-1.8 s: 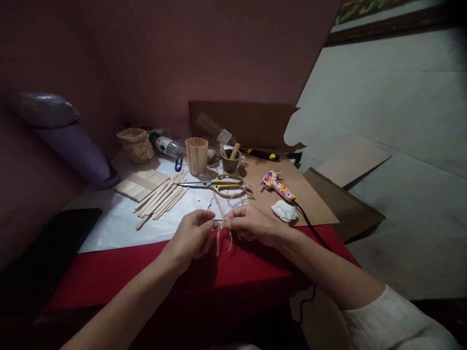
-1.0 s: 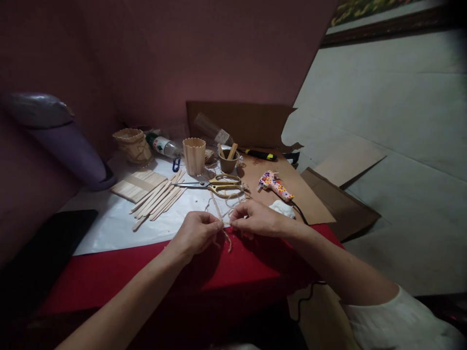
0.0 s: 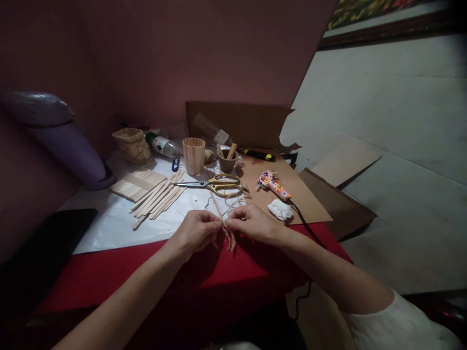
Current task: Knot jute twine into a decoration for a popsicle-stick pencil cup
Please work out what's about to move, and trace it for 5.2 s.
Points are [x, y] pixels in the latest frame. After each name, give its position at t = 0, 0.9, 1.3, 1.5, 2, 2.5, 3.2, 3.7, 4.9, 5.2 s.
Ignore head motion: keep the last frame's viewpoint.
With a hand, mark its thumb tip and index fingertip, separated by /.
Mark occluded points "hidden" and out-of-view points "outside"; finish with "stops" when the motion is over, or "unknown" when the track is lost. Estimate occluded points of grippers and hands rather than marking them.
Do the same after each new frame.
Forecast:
left hand: [226, 221]/[222, 229] [227, 222]/[222, 228] [228, 222]/[221, 228] [227, 222]/[222, 228] [226, 222]/[222, 228] [225, 223]/[222, 228] [226, 221]/[223, 225] [223, 227]/[219, 229] [223, 247]/[232, 247] unknown
right hand: [227, 222]/[234, 231] [224, 219]/[231, 226] [228, 220]/[230, 227] [226, 222]/[231, 231] [231, 223]/[233, 228] [231, 232]/[230, 228] [226, 243]/[223, 237] [231, 213]/[229, 217] [217, 229]/[225, 234] [218, 230]/[226, 232]

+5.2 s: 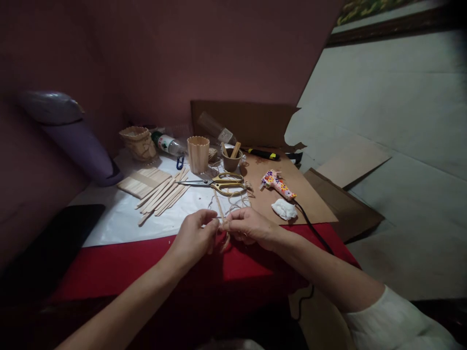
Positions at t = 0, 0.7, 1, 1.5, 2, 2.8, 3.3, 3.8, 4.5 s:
right hand: [222, 227]/[229, 230] [232, 228]/[231, 233] [233, 225]/[232, 230] [228, 219]/[234, 224] [226, 227]/[231, 233] [233, 224]/[232, 233] [219, 224]/[230, 232] [220, 215]/[226, 228] [216, 230]/[228, 234]

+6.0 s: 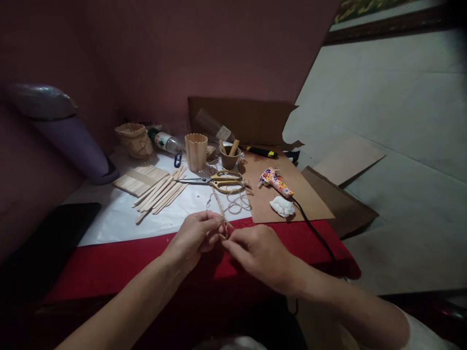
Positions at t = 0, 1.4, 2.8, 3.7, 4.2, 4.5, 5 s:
left hand: [227, 219]/[225, 226] [223, 230]/[225, 237] [229, 233]/[228, 232] [216, 227]/[219, 227] [227, 231]/[225, 237] stops
right hand: [229, 235]/[234, 248] [223, 238]/[233, 238] [220, 226]/[227, 241] [218, 237]/[227, 239] [232, 231]/[232, 239] [237, 231]/[236, 235] [231, 244]/[231, 250]

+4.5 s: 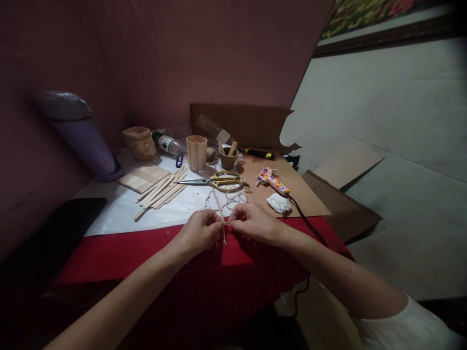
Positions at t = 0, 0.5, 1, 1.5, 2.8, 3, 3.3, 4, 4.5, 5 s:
left hand: [225, 223]/[223, 227] [227, 222]/[222, 226] [228, 226]/[224, 227] [217, 225]/[221, 226] [220, 228]/[219, 224] [224, 225]/[225, 227] [227, 228]/[225, 235] [231, 225]/[225, 233] [235, 228]/[229, 236] [228, 228]/[226, 230]
right hand: [234, 224]/[233, 228] [228, 236]/[228, 242] [231, 211]/[230, 224] [218, 223]/[225, 232] [224, 229]/[230, 231] [223, 230]/[230, 233] [227, 227]/[231, 236] [232, 234]/[235, 243] [239, 214]/[235, 215] [236, 223]/[233, 226]

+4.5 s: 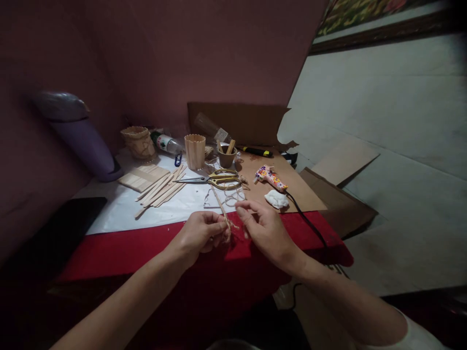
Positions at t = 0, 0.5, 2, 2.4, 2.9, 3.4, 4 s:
left hand: [233, 223]/[228, 231] [227, 224]/[225, 226] [226, 224]/[226, 231] [226, 225]/[224, 231] [226, 223]/[221, 229] [229, 223]/[219, 229] [219, 229]/[220, 235]
right hand: [237, 210]/[234, 211] [234, 218]/[232, 222] [227, 229]/[230, 232] [237, 224]/[235, 230] [227, 228]/[231, 236] [231, 226]/[231, 235] [220, 227]/[228, 231]

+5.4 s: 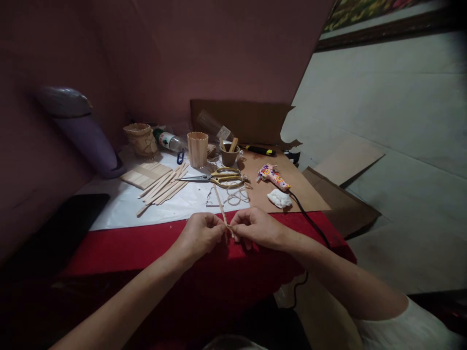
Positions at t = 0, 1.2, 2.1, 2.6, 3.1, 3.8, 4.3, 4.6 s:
left hand: [230, 225]/[226, 232] [234, 226]/[227, 231] [219, 227]/[217, 236] [226, 237]/[229, 241] [230, 228]/[229, 235] [233, 227]/[227, 232] [234, 221]/[227, 230] [235, 221]/[228, 230]
right hand: [233, 230]/[234, 235] [224, 226]/[225, 235] [221, 224]/[232, 233] [225, 228]/[232, 231] [229, 230]/[233, 234] [235, 231]/[236, 236] [232, 239]/[229, 235] [238, 234]/[237, 235]

